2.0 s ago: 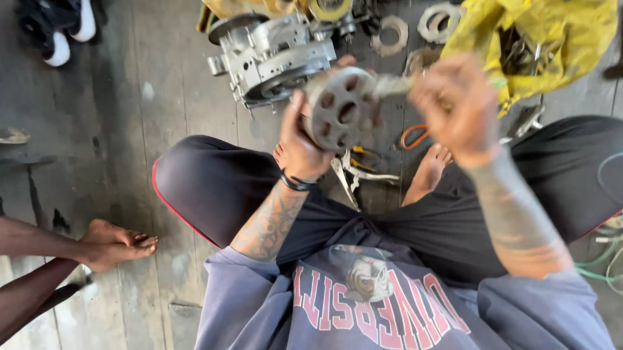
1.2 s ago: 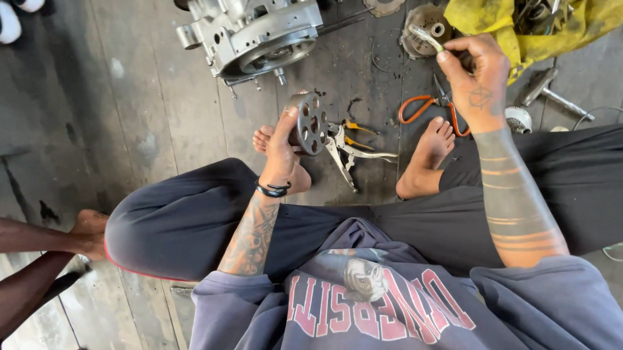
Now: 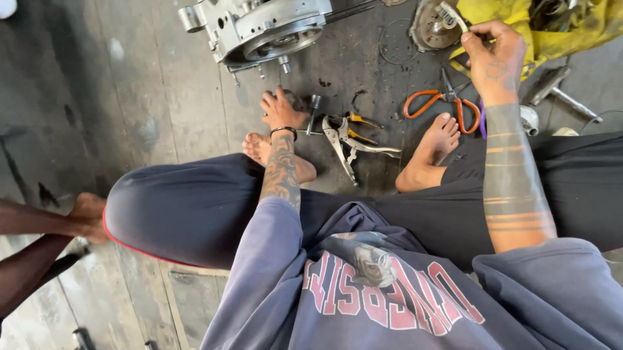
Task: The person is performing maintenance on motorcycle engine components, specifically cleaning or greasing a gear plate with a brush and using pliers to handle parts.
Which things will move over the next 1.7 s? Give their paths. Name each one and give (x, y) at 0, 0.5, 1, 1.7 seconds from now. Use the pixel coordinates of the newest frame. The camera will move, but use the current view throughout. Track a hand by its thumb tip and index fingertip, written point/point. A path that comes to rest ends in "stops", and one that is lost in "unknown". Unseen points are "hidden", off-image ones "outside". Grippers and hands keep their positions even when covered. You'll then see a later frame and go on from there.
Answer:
green and white toothbrush: (461, 24) (484, 27) (463, 41) (437, 58)
left hand: (306, 113)/(280, 88) (303, 108)/(272, 86) (299, 107)/(271, 90) (285, 110)/(265, 98)
right hand: (469, 39)/(471, 33) (475, 35)/(480, 35) (467, 38)/(469, 40) (438, 71)/(438, 60)

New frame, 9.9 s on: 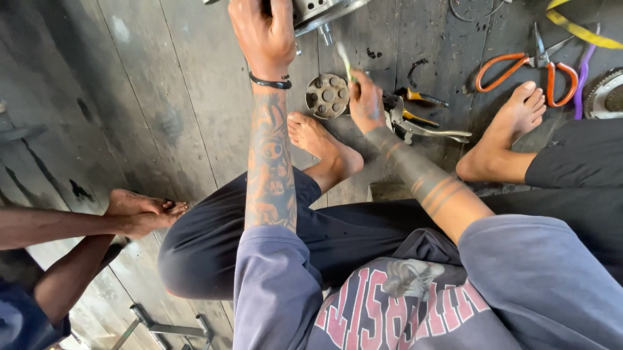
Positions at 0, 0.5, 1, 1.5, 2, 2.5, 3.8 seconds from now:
green and white toothbrush: (348, 68) (343, 67) (341, 56) (343, 68) (338, 57) (340, 58) (372, 89)
left hand: outside/(279, 1) outside outside outside outside/(275, 4) outside/(273, 7) outside
right hand: (353, 86)/(350, 71) (344, 81)/(343, 70) (344, 69)/(341, 57) (342, 79)/(340, 73) (339, 77)/(340, 66) (340, 75)/(341, 66) (378, 90)/(367, 83)

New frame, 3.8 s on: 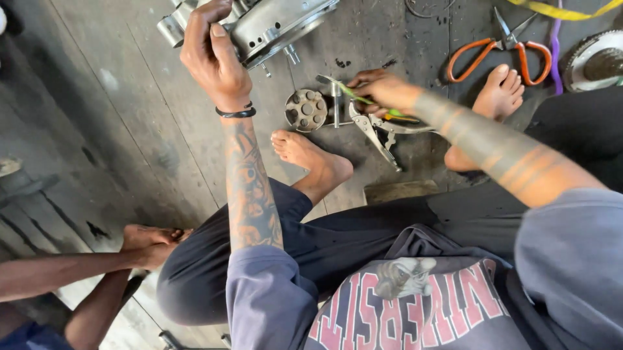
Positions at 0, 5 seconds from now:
left hand: (217, 27)/(230, 8) (220, 28)/(228, 32)
right hand: (356, 94)/(345, 89) outside

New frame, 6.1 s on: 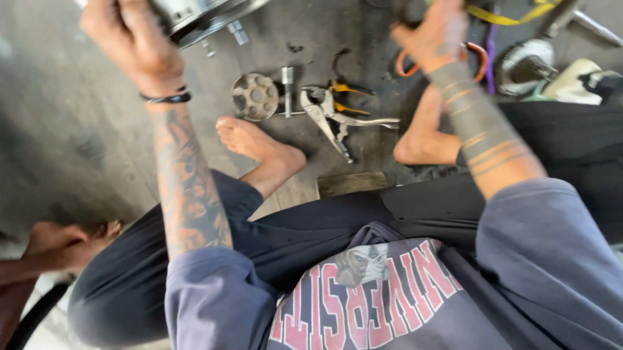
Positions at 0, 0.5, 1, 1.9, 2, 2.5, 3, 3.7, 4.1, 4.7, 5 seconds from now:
green and white toothbrush: hidden (398, 16) (394, 68) (394, 50) (391, 47) (387, 41) (381, 16) (256, 76) outside (389, 4) (320, 98)
brown clutch friction ring: (413, 12) (387, 29) (385, 84) (386, 67) (386, 67) (383, 62) stops
steel clutch plate with inner teeth: hidden hidden hidden hidden hidden hidden (359, 15) (240, 84) (269, 63) (294, 80) (294, 74)
left hand: outside/(139, 5) outside outside (283, 118)/(270, 81) (293, 135)/(280, 100) (303, 111)/(290, 90) (311, 85)/(305, 51) (208, 68)/(235, 17) (191, 101)/outside (248, 142)/outside (261, 141)/outside
right hand: (399, 24)/outside (374, 54)/outside (378, 109)/(404, 54) (376, 90)/(397, 42) (378, 87)/(398, 40) (378, 76)/(400, 27) (341, 55)/outside (249, 145)/(201, 39) outside (387, 31)/(400, 5) (346, 95)/(330, 80)

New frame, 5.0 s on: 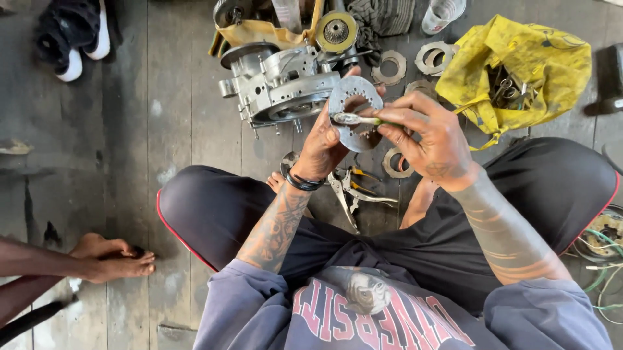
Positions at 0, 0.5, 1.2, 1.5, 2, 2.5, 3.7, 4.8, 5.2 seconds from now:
green and white toothbrush: (370, 121) (394, 84) (393, 93) (393, 93) (381, 118) (374, 133) (385, 126) (385, 133) (377, 145)
steel clutch plate with inner teeth: (356, 114) (359, 107) (367, 120) (366, 122) (341, 104) (329, 99) (335, 102) (333, 115) (333, 116)
left hand: (335, 134)/(356, 69) (343, 128)/(357, 73) (351, 141)/(368, 97) (337, 133)/(369, 102) (316, 131)/(341, 63) (303, 127)/(325, 58) (302, 127)/(337, 62) (291, 118)/(343, 84) (283, 111)/(343, 92)
right hand: (383, 122)/(377, 111) (396, 97)/(394, 92) (395, 103)/(393, 100) (394, 105)/(392, 101) (390, 123)/(384, 117) (387, 131)/(383, 125) (388, 134)/(386, 131) (391, 141)/(388, 136) (388, 145)/(385, 141)

